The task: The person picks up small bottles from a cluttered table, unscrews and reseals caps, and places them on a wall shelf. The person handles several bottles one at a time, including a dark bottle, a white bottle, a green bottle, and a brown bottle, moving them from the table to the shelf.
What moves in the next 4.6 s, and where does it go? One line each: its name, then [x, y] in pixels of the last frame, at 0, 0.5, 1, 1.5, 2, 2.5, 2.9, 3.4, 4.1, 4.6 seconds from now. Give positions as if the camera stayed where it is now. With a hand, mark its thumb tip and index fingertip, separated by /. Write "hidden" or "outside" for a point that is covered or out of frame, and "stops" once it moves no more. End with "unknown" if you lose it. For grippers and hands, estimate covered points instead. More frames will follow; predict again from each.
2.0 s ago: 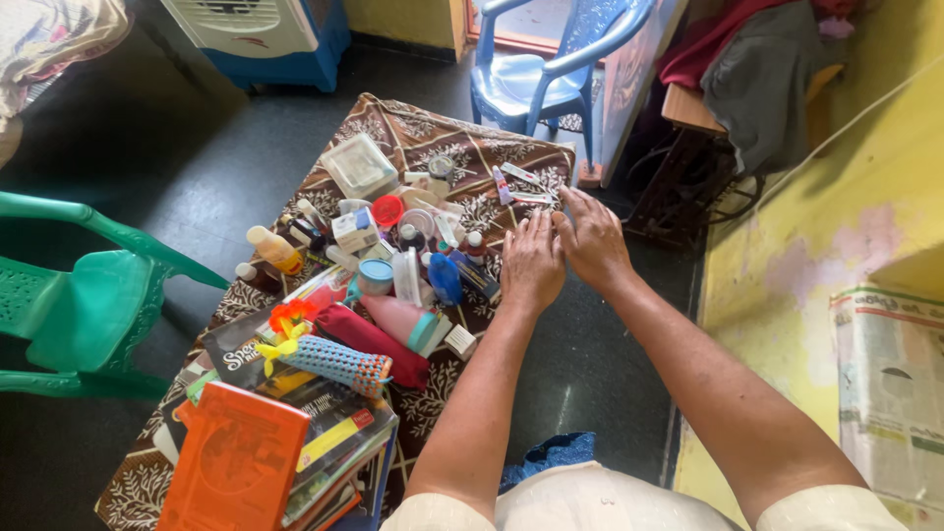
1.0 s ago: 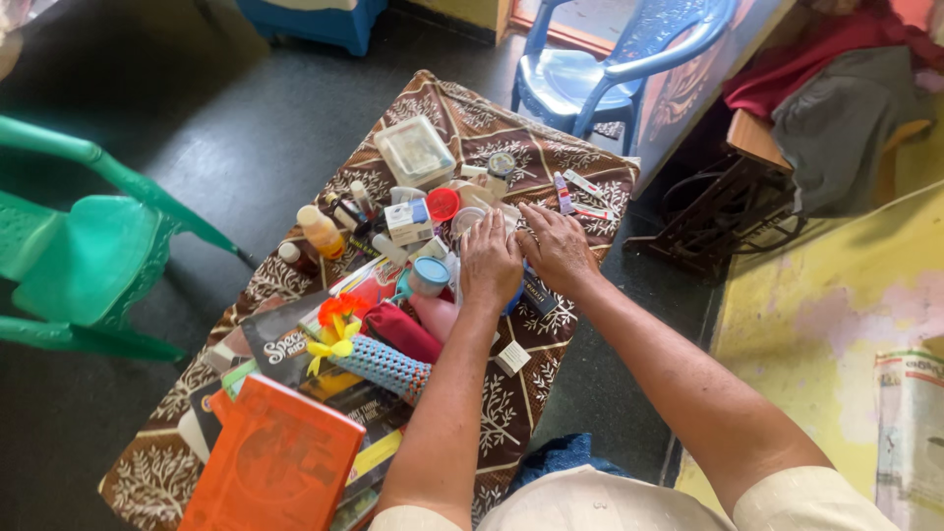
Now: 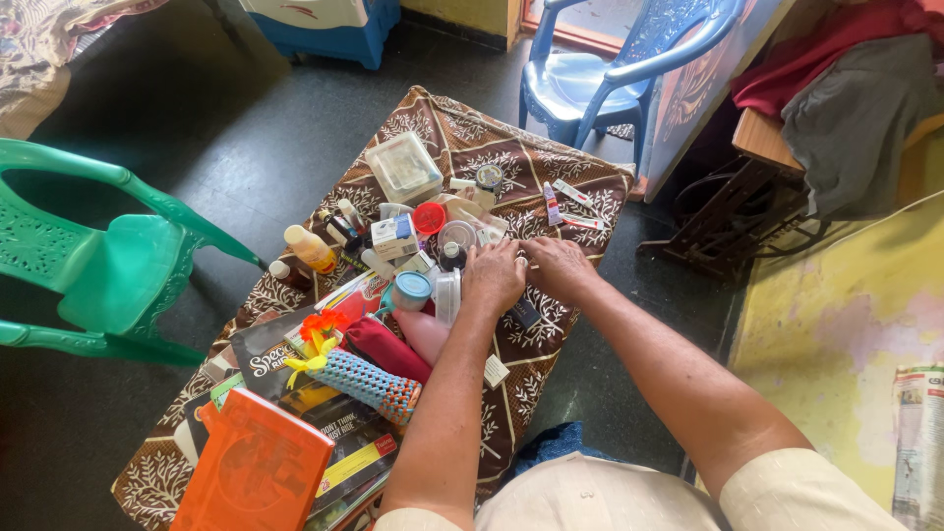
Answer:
brown medicine bottle with white cap: hidden [522, 270] [531, 235] [524, 184] [512, 164] [517, 162] [516, 162] [509, 165] [505, 190] [504, 194]
left hand: [522, 262]/[515, 244] [513, 259]/[509, 242] [515, 235]/[502, 215] [538, 205]/[517, 187] [530, 186]/[517, 176] [514, 186]/[508, 164] [509, 181]/[510, 164] [501, 189]/[503, 171] [499, 216]/[496, 191] [496, 221]/[491, 199]
right hand: [523, 275]/[521, 243] [522, 273]/[517, 255] [534, 217]/[530, 204] [532, 158]/[522, 141] [526, 167]/[523, 144] [530, 161]/[526, 139] [528, 167]/[526, 137] [520, 177]/[520, 147] [516, 206]/[514, 171] [518, 210]/[513, 173]

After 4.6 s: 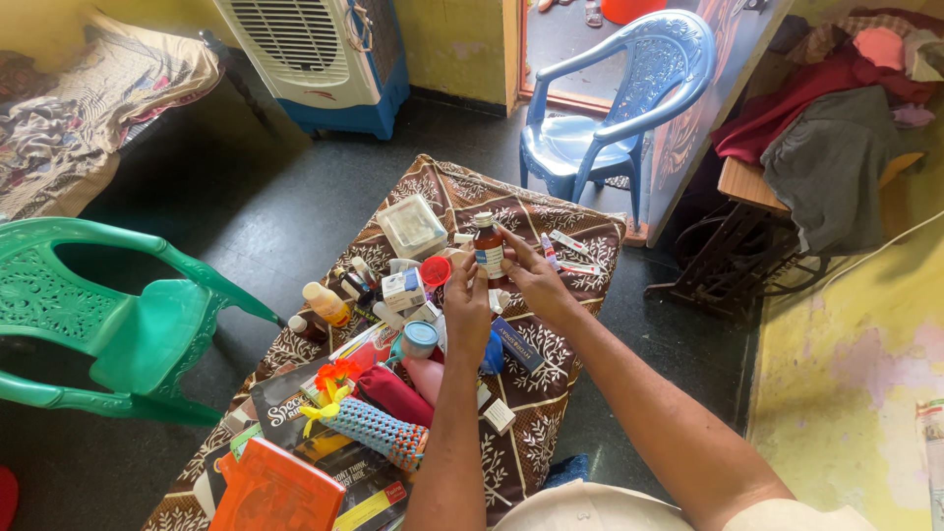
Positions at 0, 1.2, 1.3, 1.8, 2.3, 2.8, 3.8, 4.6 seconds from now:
brown medicine bottle with white cap: [488, 246] [498, 266] [498, 269] [498, 278] [489, 280] [484, 280] [462, 284] [453, 287]
left hand: [482, 270]/[478, 252] [503, 291]/[486, 272] [506, 293]/[489, 273] [503, 303]/[489, 282] [485, 297]/[481, 279] [473, 295]/[467, 276] [449, 290]/[463, 272] [439, 283]/[462, 286]
right hand: [502, 260]/[496, 228] [515, 280]/[508, 250] [518, 284]/[509, 251] [517, 291]/[506, 261] [506, 290]/[497, 260] [495, 293]/[495, 261] [477, 304]/[476, 271] [469, 314]/[460, 283]

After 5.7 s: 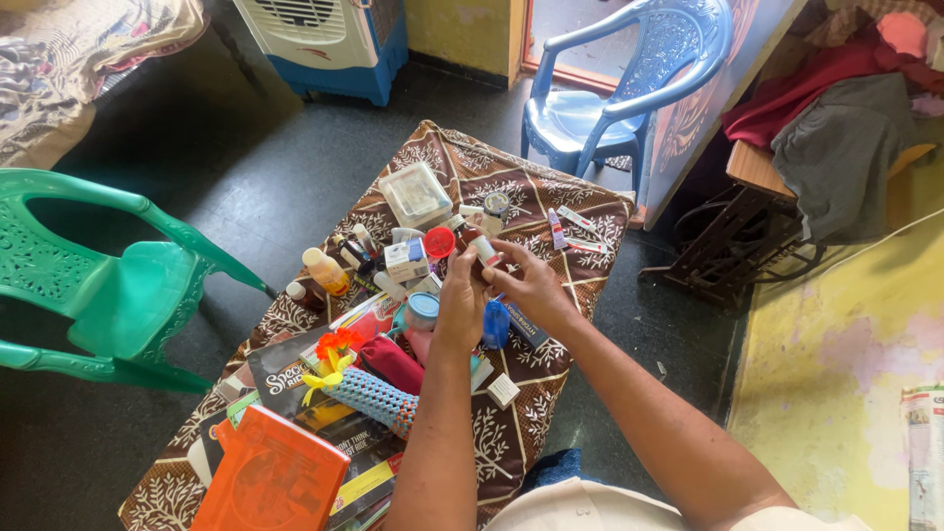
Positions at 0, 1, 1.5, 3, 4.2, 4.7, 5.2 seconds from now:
brown medicine bottle with white cap: [475, 248] [492, 260] [501, 256] [603, 248] [782, 263] [920, 299] outside
left hand: [466, 253]/[479, 241] [510, 256]/[499, 233] [515, 260]/[494, 230] [605, 271]/[595, 239] [764, 281]/[765, 248] [896, 321]/[899, 282] outside
right hand: [486, 271]/[490, 242] [492, 284]/[501, 248] [500, 287]/[507, 247] [603, 276]/[615, 240] [765, 287]/[796, 261] [890, 328]/[931, 304] outside

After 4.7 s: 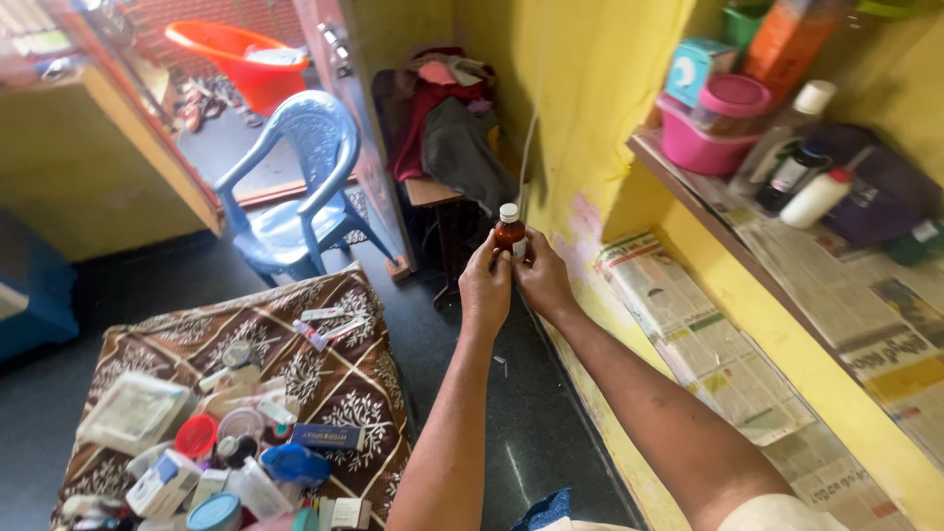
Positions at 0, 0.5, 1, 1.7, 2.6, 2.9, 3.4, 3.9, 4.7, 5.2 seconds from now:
brown medicine bottle with white cap: [509, 230] [645, 204] [779, 195] [902, 219] [910, 217] [908, 210] [910, 202] [909, 202] [904, 196] [905, 195]
left hand: [506, 253]/[491, 228] [608, 230]/[596, 204] [717, 221]/[705, 190] [822, 244]/[816, 210] [832, 252]/[831, 222] [827, 250]/[828, 217] [826, 249]/[827, 214] [828, 248]/[828, 215] [823, 247]/[825, 212] [820, 246]/[827, 212]
right hand: [513, 256]/[519, 227] [611, 228]/[627, 200] [715, 223]/[741, 194] [816, 248]/[842, 225] [833, 252]/[863, 234] [835, 249]/[858, 229] [836, 245]/[863, 225] [834, 250]/[865, 230] [831, 247]/[864, 226] [840, 247]/[863, 225]

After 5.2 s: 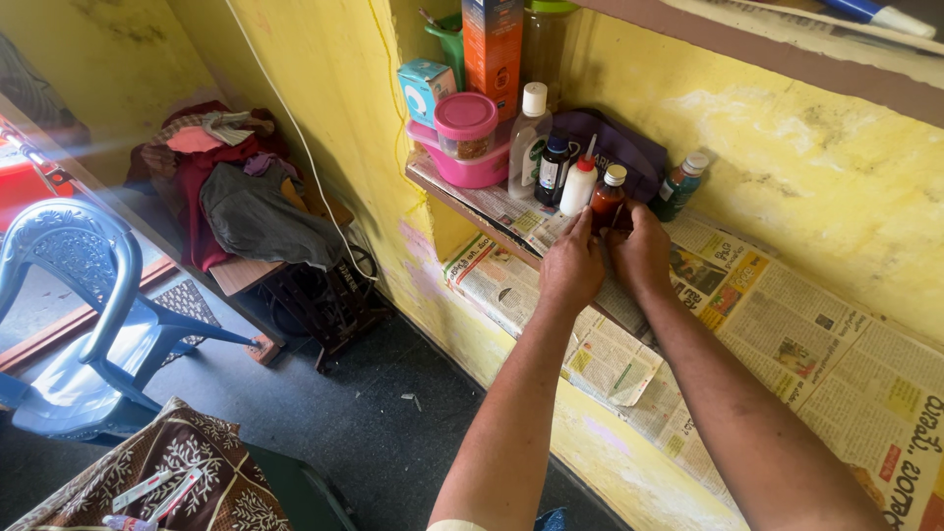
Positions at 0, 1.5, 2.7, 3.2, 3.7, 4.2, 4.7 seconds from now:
right hand: [611, 228]/[620, 201] [607, 227]/[627, 203] [608, 226]/[627, 201] [606, 213]/[653, 166] [592, 162]/[610, 145] [584, 159]/[596, 159] [606, 186]/[619, 153]

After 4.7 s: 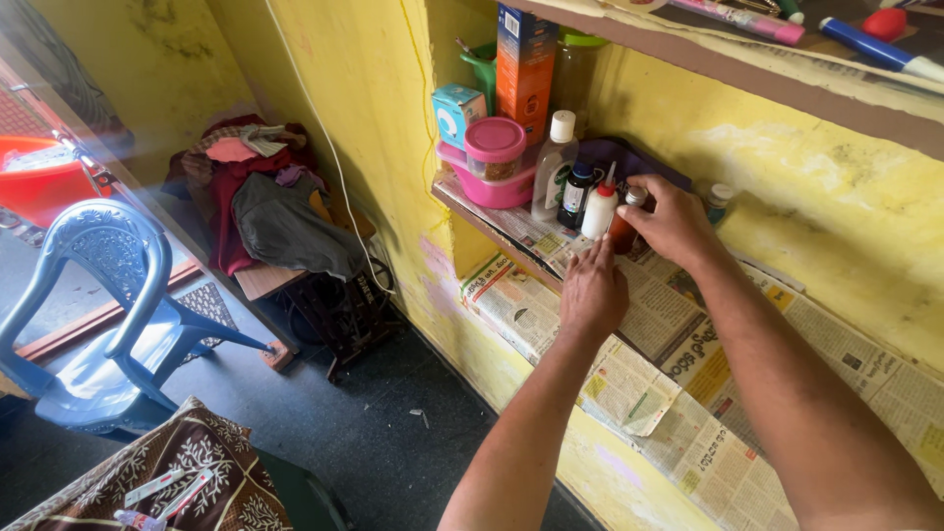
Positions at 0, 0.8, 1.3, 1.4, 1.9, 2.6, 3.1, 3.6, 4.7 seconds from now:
left hand: [613, 267]/[604, 232] [615, 274]/[604, 231] [602, 270]/[589, 240] [593, 273]/[579, 242] [463, 318]/[438, 291] [309, 440]/[268, 428] [229, 505]/[185, 499] outside outside
right hand: [620, 210]/[634, 179] [617, 233]/[646, 211] [630, 229]/[639, 229] [610, 240]/[614, 241] [467, 295]/[473, 257] [326, 411]/[321, 364] [261, 468]/[251, 420] outside/[191, 484] outside

